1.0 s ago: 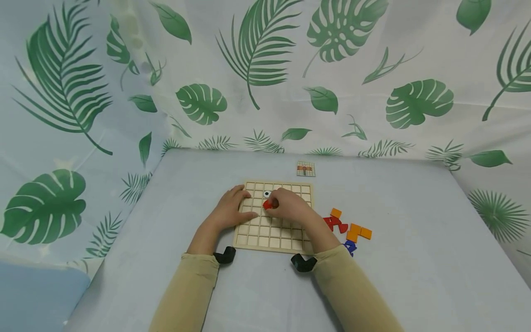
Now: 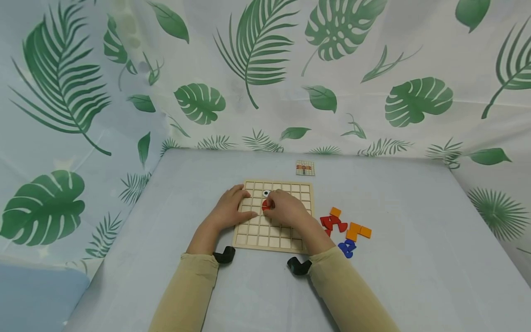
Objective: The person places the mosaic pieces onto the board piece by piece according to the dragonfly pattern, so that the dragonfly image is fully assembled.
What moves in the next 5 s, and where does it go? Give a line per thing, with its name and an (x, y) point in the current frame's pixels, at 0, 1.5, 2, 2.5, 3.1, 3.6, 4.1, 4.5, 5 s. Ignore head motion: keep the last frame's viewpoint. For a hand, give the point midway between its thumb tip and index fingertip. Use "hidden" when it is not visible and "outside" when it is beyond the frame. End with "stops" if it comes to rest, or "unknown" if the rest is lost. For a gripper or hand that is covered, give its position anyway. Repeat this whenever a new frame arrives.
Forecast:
red quarter-circle piece: (343, 227) (343, 227) (343, 225) (345, 215) (346, 214) (347, 211) (340, 209) (316, 205) (288, 207)
right hand: (276, 210) (354, 217) (354, 219) (354, 216) (353, 215) (354, 214) (346, 213) (324, 208) (296, 209)

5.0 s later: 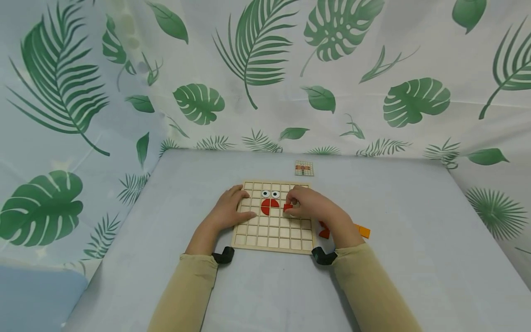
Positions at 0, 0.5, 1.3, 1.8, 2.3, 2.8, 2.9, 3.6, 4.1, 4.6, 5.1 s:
red quarter-circle piece: (287, 207) (276, 210) stops
right hand: (295, 210) (284, 212) (283, 211) (286, 207) (316, 200) (343, 207) (343, 208) (344, 209) (343, 208) (342, 209) (337, 203)

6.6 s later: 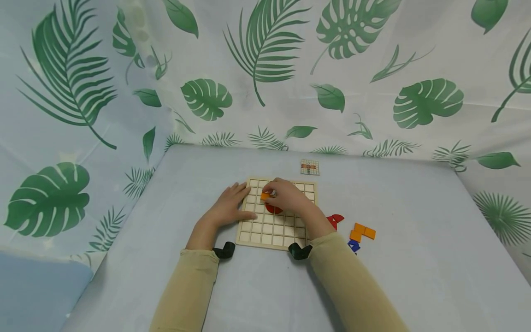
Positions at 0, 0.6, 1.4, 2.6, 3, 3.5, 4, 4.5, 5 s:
right hand: (273, 196) (268, 199) (268, 198) (352, 199) (351, 213) (343, 219) (344, 216) (349, 213) (350, 216)

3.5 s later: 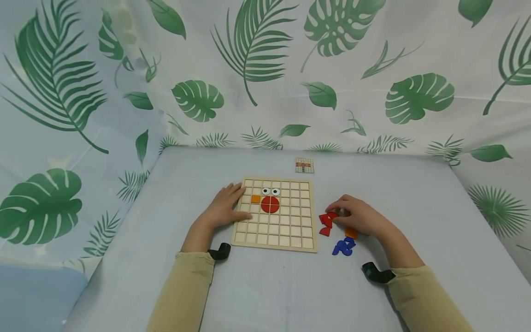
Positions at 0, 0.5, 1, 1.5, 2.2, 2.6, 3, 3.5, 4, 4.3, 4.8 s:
red quarter-circle piece: (333, 215) (334, 212) (335, 212) (334, 214) (332, 207) (311, 197) (283, 194) (257, 196) (247, 198) stops
right hand: (338, 216) (339, 213) (343, 211) (345, 214) (342, 209) (322, 200) (293, 195) (268, 196) (258, 197) stops

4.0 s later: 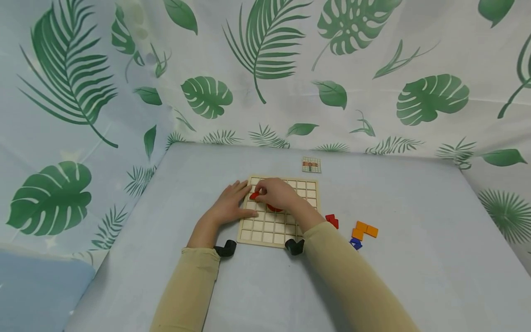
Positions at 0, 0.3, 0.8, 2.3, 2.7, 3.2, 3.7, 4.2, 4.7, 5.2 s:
orange square piece: (373, 231) (373, 231) (373, 231) (373, 231) (373, 231) (373, 228) (370, 224) (370, 221) (371, 216) (365, 208)
right hand: (264, 196) (263, 196) (262, 197) (369, 211) (379, 225) (377, 229) (377, 224) (378, 222) (379, 219) (370, 208)

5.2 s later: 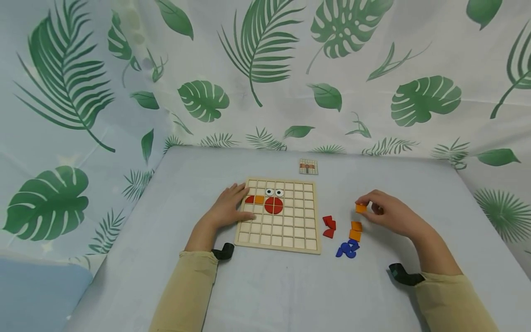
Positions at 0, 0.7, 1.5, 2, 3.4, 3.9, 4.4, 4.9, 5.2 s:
orange square piece: (361, 208) (321, 198) (282, 200) (263, 204) (258, 208) stops
right hand: (367, 209) (328, 200) (288, 200) (271, 204) (286, 199) (335, 208) (342, 221) stops

